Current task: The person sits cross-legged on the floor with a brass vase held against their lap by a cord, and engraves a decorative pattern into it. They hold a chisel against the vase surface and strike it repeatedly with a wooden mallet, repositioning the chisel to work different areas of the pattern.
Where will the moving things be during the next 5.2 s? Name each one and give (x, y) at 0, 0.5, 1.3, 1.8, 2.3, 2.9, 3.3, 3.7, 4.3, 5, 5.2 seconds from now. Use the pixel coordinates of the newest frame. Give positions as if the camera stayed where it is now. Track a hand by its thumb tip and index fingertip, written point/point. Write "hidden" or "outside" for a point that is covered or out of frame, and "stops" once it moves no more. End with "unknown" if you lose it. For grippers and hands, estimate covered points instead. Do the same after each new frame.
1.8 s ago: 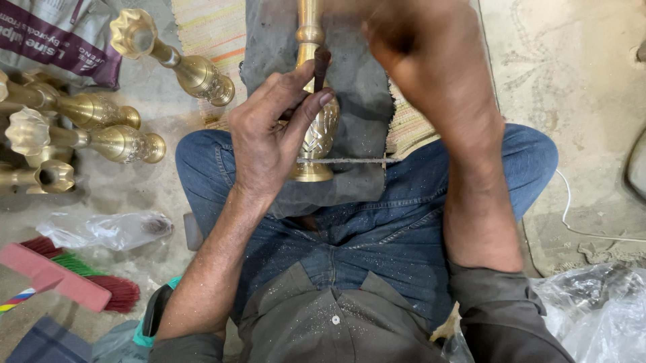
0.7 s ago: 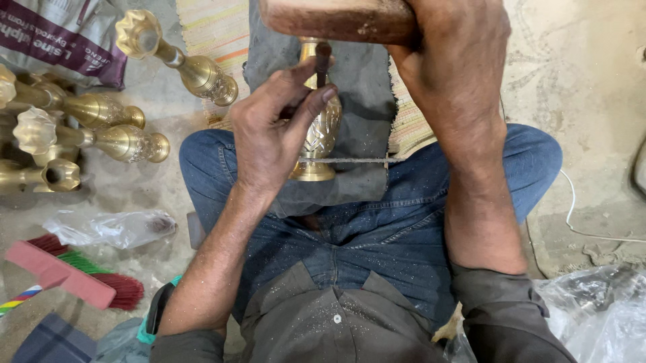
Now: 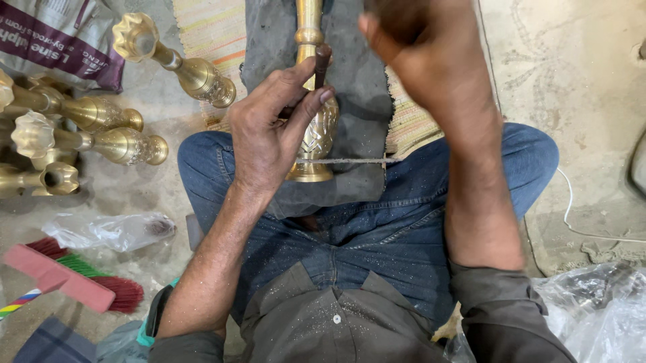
wooden block mallet: (399, 16) (398, 16) (340, 29) (341, 26) (343, 25) (367, 18) (357, 26) (362, 17) (404, 20) (361, 18) (363, 13)
left hand: (328, 96)/(314, 65) (327, 97)/(316, 63) (329, 97)/(321, 61) (324, 90)/(314, 62) (323, 96)/(307, 63) (324, 94)/(309, 60) (326, 94)/(312, 60) (324, 95)/(309, 83) (325, 95)/(315, 60) stops
right hand: (384, 30)/(388, 30) (375, 26)/(382, 21) (377, 30)/(389, 20) (384, 39)/(388, 18) (409, 28)/(409, 10) (390, 37)/(385, 23) (391, 34)/(399, 16) (395, 39)/(400, 31) (379, 36)/(399, 24) (396, 30)/(407, 13) (399, 20)/(415, 7)

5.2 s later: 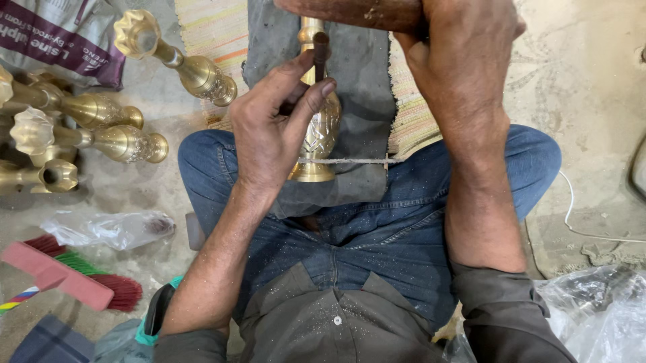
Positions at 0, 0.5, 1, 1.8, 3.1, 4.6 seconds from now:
wooden block mallet: (368, 12) (413, 14) (360, 26) (406, 19) hidden (368, 17)
right hand: (404, 20)/(421, 6) (392, 30)/(413, 36) (394, 33)/(402, 9) (376, 27)/(411, 32) unknown

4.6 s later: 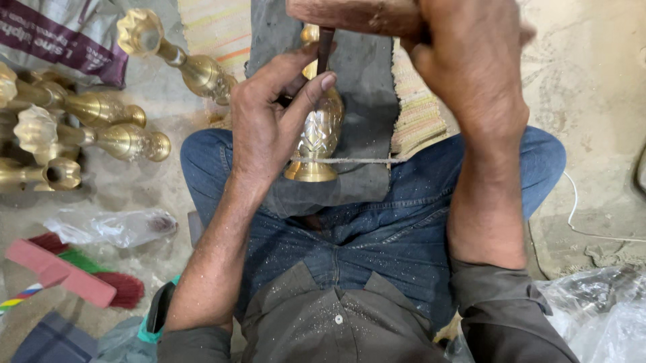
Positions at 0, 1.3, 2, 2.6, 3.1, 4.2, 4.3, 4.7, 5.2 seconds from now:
dark metal chisel: (324, 52) (323, 52) (223, 20) (233, 56) (240, 54) (231, 86) (228, 82) (236, 78) (232, 79)
wooden block mallet: (371, 16) (410, 16) (376, 10) (332, 66) (334, 57) (378, 36) (372, 20) (359, 6) outside
engraved brass vase: (314, 75) (314, 75) (314, 75) (310, 88) (311, 84) (304, 60) (298, 47) (292, 52) (286, 51)
grey cloth-covered work support: (360, 106) (360, 106) (360, 106) (360, 106) (360, 106) (281, 61) (273, 57) (264, 59) (255, 56)
left hand: (330, 80)/(321, 42) (329, 86)/(325, 47) (250, 47)/(244, 15) (247, 54)/(233, 30) (252, 60)/(240, 30) (235, 71)/(238, 63) (231, 62)/(230, 50) (235, 59)/(228, 48) (232, 63)/(222, 47)
right hand: (399, 11)/(420, 22) (385, 28)/(411, 22) (353, 52)/(377, 16) (324, 113)/(341, 64) (322, 96)/(342, 82) (341, 60)/(361, 25) (333, 47)/(355, 17) (309, 50)/(335, 6) (320, 58)/(345, 20)

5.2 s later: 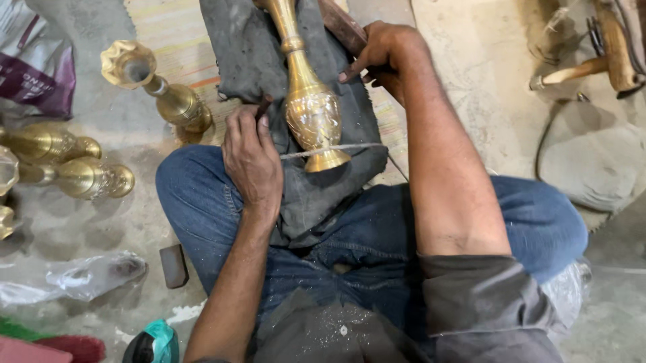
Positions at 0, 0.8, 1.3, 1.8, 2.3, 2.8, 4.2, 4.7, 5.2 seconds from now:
dark metal chisel: (262, 109) (283, 126) (279, 122) (330, 74) (378, 84) (387, 89) (381, 90) (379, 92) (371, 94)
wooden block mallet: (349, 32) (356, 34) (330, 86) (398, 63) (399, 79) (416, 86) (421, 95) (409, 99) (407, 100)
engraved brass vase: (304, 85) (313, 83) (308, 95) (309, 66) stops
grey cloth-covered work support: (280, 89) (363, 53) stops
left hand: (264, 96)/(254, 82) (292, 134)/(283, 122) (294, 133)/(286, 129) (335, 102)/(332, 86) (372, 109)/(376, 82) (378, 110)/(385, 83) (371, 112)/(376, 86) (368, 112)/(374, 86) (364, 113)/(372, 86)
right hand: (327, 90)/(339, 59) (349, 78)/(365, 54) (322, 128)/(339, 87) (383, 93)/(400, 80) (396, 110)/(413, 77) (410, 106)/(427, 85) (413, 109)/(431, 98) stops

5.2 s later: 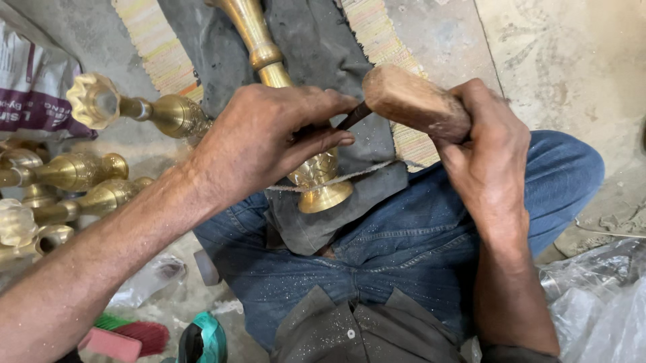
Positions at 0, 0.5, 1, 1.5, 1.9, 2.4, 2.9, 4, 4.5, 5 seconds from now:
dark metal chisel: (354, 117) (358, 109) (355, 108) (342, 116) (347, 108) (346, 107) (340, 116) (344, 107) (336, 115) (337, 116)
wooden block mallet: (418, 104) (451, 81) (483, 70) (407, 102) (476, 69) (485, 69) (403, 100) (485, 64) (404, 97) (407, 97)
left hand: (346, 146)/(356, 105) (343, 145)/(352, 103) (340, 143)/(346, 102) (333, 145)/(339, 102) (334, 145)/(338, 103) (332, 142)/(337, 100) (332, 147)/(338, 107) stops
right hand: (429, 119)/(449, 102) (438, 115)/(460, 103) (436, 114)/(458, 95) (424, 118)/(448, 107) (433, 117)/(456, 98) (435, 110)/(456, 99) (426, 120)/(439, 112) (436, 100)/(460, 92) (435, 117)/(454, 97) (432, 110)/(451, 98)

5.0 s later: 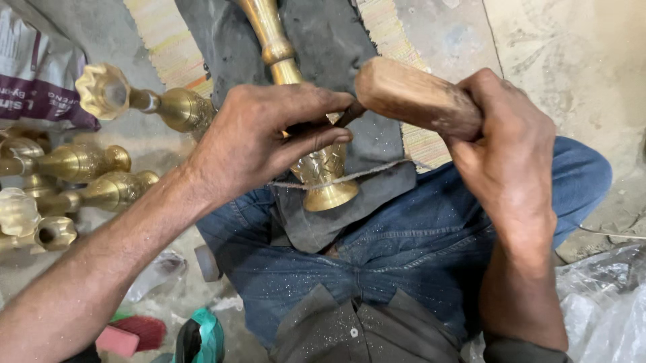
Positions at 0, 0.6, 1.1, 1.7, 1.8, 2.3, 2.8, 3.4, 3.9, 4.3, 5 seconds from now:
dark metal chisel: (349, 115) (354, 107) (351, 105) (343, 105) (343, 104) (336, 105) (333, 103) (324, 113) (329, 105) stops
wooden block mallet: (419, 99) (496, 64) (507, 59) (446, 74) (523, 42) (413, 72) (494, 22) (398, 83) (448, 56) (401, 74) (477, 22)
left hand: (342, 142)/(350, 105) (338, 144)/(346, 104) (336, 141)/(344, 101) (331, 143)/(338, 102) (331, 143)/(339, 99) (324, 143)/(332, 102) (321, 140)/(331, 98) (319, 145)/(325, 103) (318, 143)/(327, 99) (313, 146)/(321, 106) (316, 143)/(325, 102)
right hand: (444, 112)/(464, 101) (448, 102)/(470, 86) (441, 97)/(467, 85) (445, 108)/(461, 86) (441, 95)/(460, 94) (427, 94)/(457, 79) (441, 79)/(477, 38) (422, 97)/(438, 93) (429, 87)/(452, 78) (419, 96)/(444, 76) (425, 82)/(456, 73)

